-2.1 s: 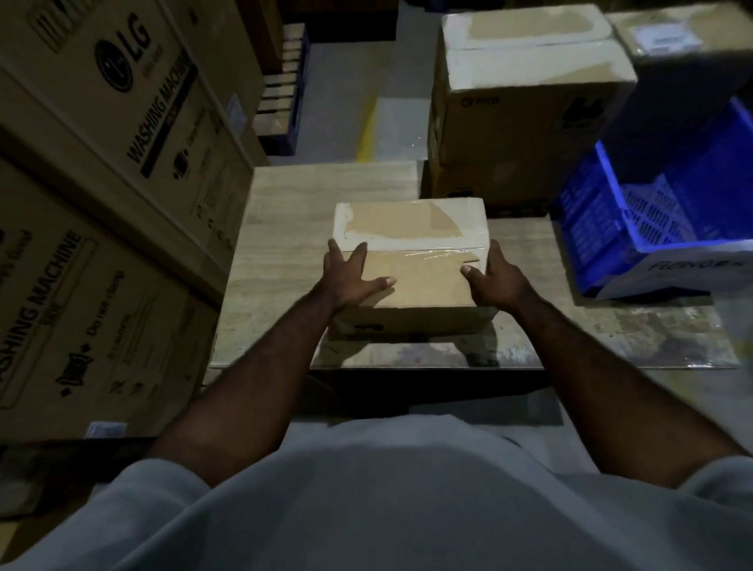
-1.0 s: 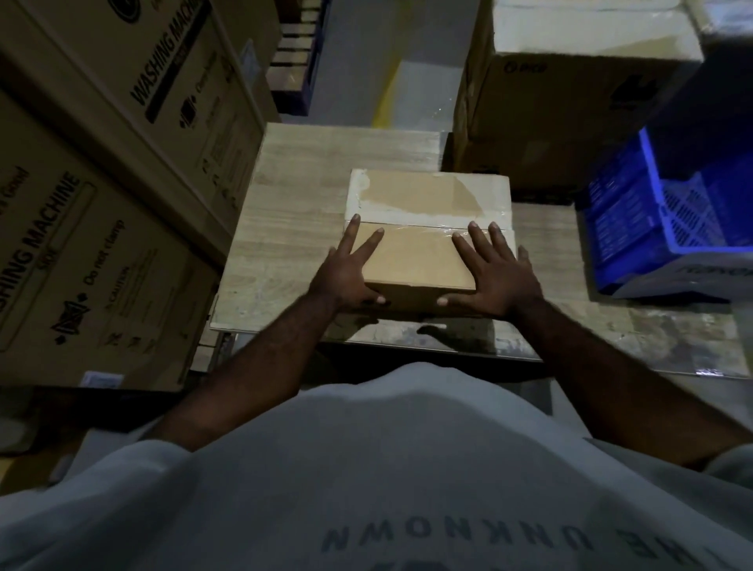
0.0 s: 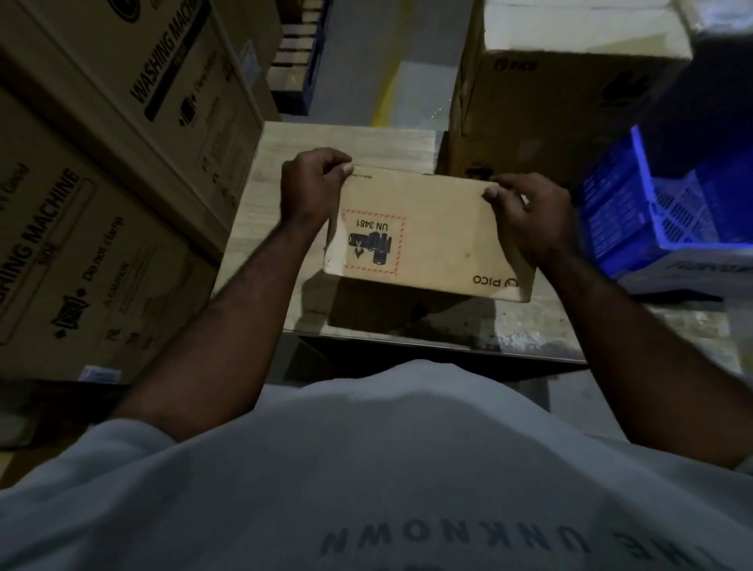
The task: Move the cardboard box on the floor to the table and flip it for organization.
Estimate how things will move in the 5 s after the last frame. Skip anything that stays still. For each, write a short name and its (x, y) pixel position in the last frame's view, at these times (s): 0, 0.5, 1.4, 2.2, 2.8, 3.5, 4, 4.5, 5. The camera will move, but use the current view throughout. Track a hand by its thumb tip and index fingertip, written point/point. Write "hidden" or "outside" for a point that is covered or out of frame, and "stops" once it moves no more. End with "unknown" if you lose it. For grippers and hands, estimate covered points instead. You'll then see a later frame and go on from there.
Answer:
small taped PICO cardboard box: (429, 235) (434, 215) (435, 214) (437, 217) (432, 248) (428, 253) (427, 254) (450, 236) (435, 217)
left hand: (347, 165)/(347, 160) (375, 203)/(360, 176) (368, 248)/(353, 182) (367, 232)/(359, 234) (380, 219)/(366, 239) (369, 253)/(363, 269) (331, 246)/(360, 275) (383, 232)/(372, 247) (438, 212)/(380, 185)
right hand: (494, 185)/(496, 176) (504, 194)/(510, 168) (507, 204)/(512, 184) (498, 253)/(513, 229) (511, 239)/(517, 215) (502, 251)/(501, 231) (507, 253)/(507, 233) (485, 249)/(500, 223) (491, 201)/(467, 202)

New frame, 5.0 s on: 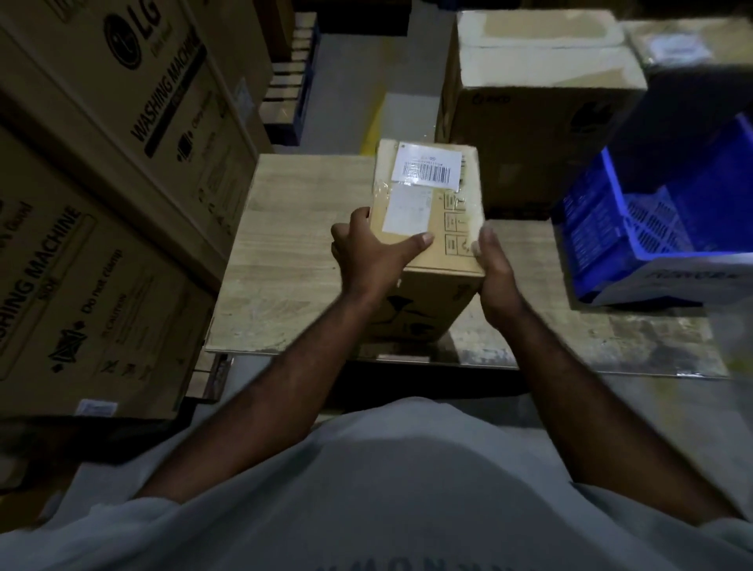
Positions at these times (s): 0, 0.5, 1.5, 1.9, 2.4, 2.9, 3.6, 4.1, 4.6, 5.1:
small taped PICO cardboard box: (425, 239) (410, 243) (406, 247) (405, 243) (402, 243) (394, 243) (407, 252) (413, 254) (418, 243) (431, 238)
left hand: (427, 234)/(372, 211) (404, 248)/(357, 226) (397, 179)/(392, 194) (369, 168)/(352, 196) (372, 261)/(346, 264) (372, 263)/(313, 244) (359, 255)/(324, 213) (386, 248)/(350, 222) (392, 228)/(362, 222) (345, 224)/(362, 227)
right hand: (475, 222)/(454, 224) (445, 250)/(443, 225) (431, 182)/(435, 161) (428, 216)/(456, 158) (419, 319)/(427, 296) (416, 258)/(418, 242) (482, 238)/(493, 244) (488, 250)/(490, 253) (491, 236)/(499, 217) (374, 261)/(371, 212)

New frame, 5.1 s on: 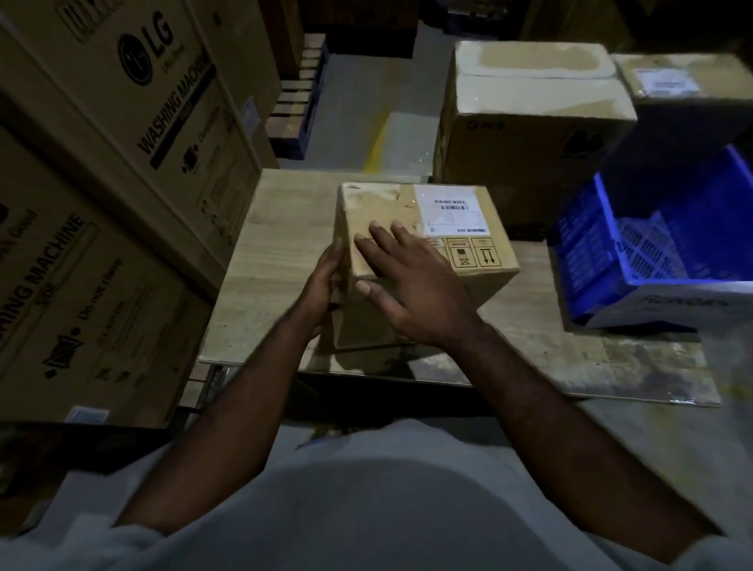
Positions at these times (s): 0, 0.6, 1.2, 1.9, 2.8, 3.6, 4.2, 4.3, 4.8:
small taped PICO cardboard box: (421, 259) (380, 267) (407, 266) (409, 267) (411, 263) (409, 257) (403, 261) stops
left hand: (337, 242)/(355, 245) (332, 256)/(324, 237) (353, 243)/(353, 229) (352, 243)/(349, 229) (393, 317)/(387, 247) (418, 313)/(403, 247) (398, 219)/(378, 188) (398, 220)/(379, 186) (387, 209)/(352, 178)
right hand: (363, 281)/(363, 232) (421, 244)/(430, 213) (454, 252)/(484, 220) (465, 253)/(470, 236) (428, 321)/(436, 261) (427, 304)/(431, 255) (426, 224)/(440, 193) (425, 222)/(439, 192) (437, 221)/(468, 189)

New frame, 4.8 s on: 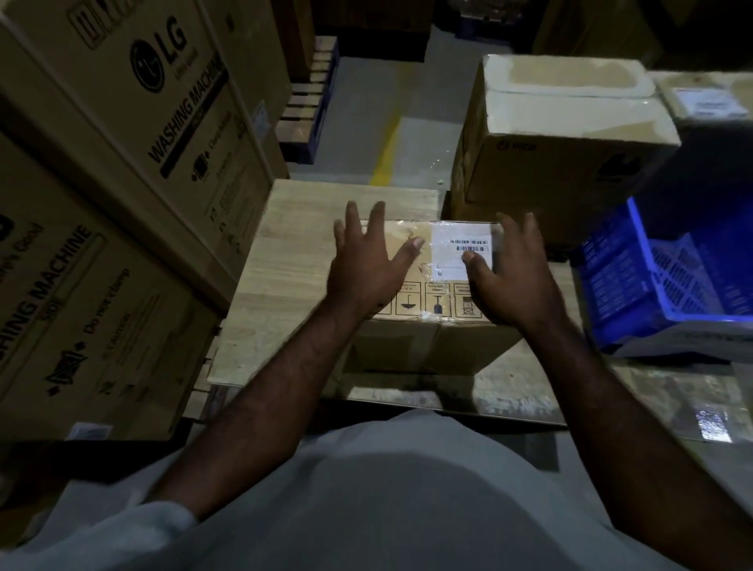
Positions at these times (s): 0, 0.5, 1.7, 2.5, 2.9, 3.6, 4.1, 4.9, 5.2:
small taped PICO cardboard box: (431, 294) (436, 300) (438, 289) (443, 300) stops
left hand: (417, 239)/(377, 204) (405, 253)/(357, 219) (437, 402)/(436, 389) (388, 326)/(366, 308) (403, 334)/(383, 296) (405, 331)/(385, 293) (412, 303)/(387, 270) (408, 279)/(379, 243) (405, 282)/(380, 246)
right hand: (469, 252)/(501, 218) (480, 262)/(518, 223) (446, 363)/(474, 331) (510, 375)/(502, 333) (481, 344)/(498, 312) (481, 332)/(500, 303) (475, 305)/(495, 273) (473, 272)/(494, 242) (473, 274)/(494, 245)

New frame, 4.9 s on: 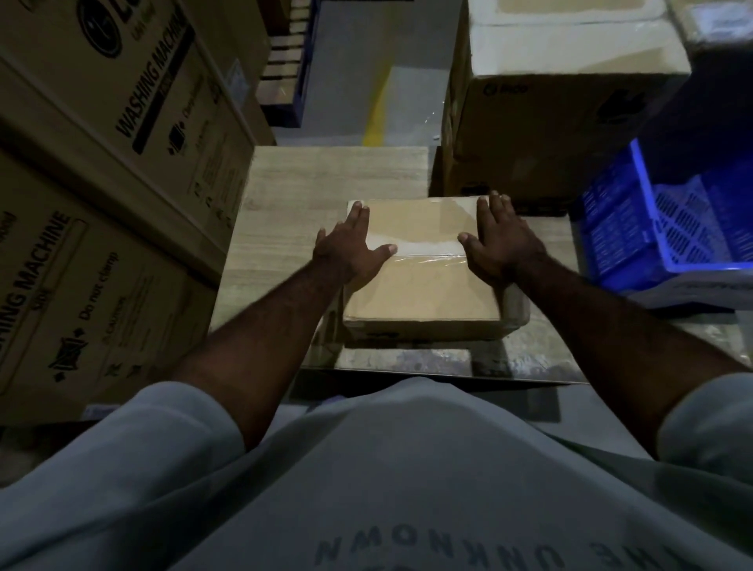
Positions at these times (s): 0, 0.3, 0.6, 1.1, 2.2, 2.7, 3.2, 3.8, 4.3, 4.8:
left hand: (394, 246)/(363, 209) (392, 249)/(364, 212) (384, 290)/(372, 258) (361, 326)/(362, 287) (369, 241)/(346, 215) (408, 297)/(365, 238) (416, 310)/(367, 239) (395, 232)/(369, 194) (375, 225)/(358, 214) (360, 297)/(347, 293)
right hand: (462, 234)/(485, 200) (462, 236)/(484, 203) (471, 254)/(491, 225) (489, 301)/(503, 272) (497, 236)/(510, 209) (469, 299)/(495, 258) (463, 302)/(495, 256) (464, 228)/(490, 190) (477, 222)/(507, 182) (499, 305)/(504, 289)

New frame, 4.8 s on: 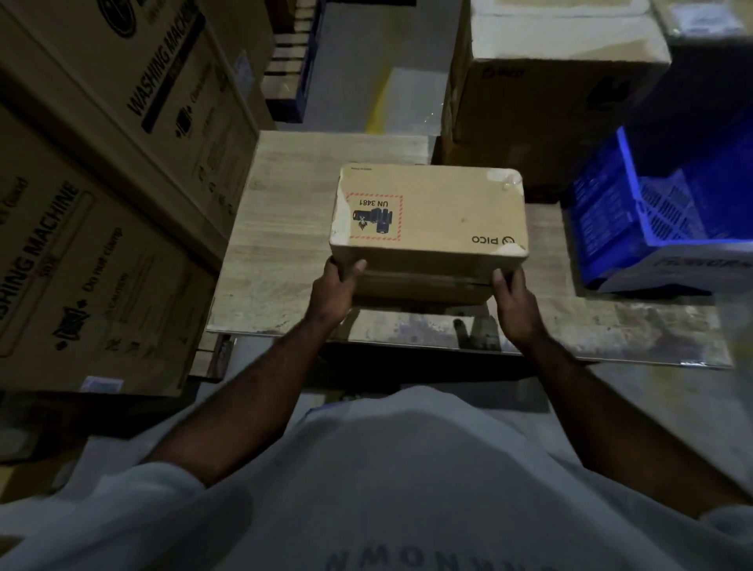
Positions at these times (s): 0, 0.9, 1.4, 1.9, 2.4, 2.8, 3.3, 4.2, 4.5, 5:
small taped PICO cardboard box: (428, 232) (429, 275) (428, 273) (427, 273) (424, 273) (427, 270) (432, 254) (434, 211) stops
left hand: (362, 263)/(350, 263) (389, 283)/(362, 254) (402, 296)/(374, 261) (398, 257)/(373, 229) (397, 247)/(370, 206) (390, 256)/(360, 223) (393, 255)/(345, 218) (420, 190)/(396, 153) (424, 211)/(401, 174) (423, 199)/(401, 173)
right hand: (492, 273)/(497, 261) (482, 278)/(489, 261) (456, 308)/(472, 277) (464, 262)/(486, 232) (455, 234)/(478, 205) (461, 239)/(494, 210) (485, 234)/(496, 227) (429, 200)/(455, 171) (456, 210)/(495, 178) (450, 192)/(477, 161)

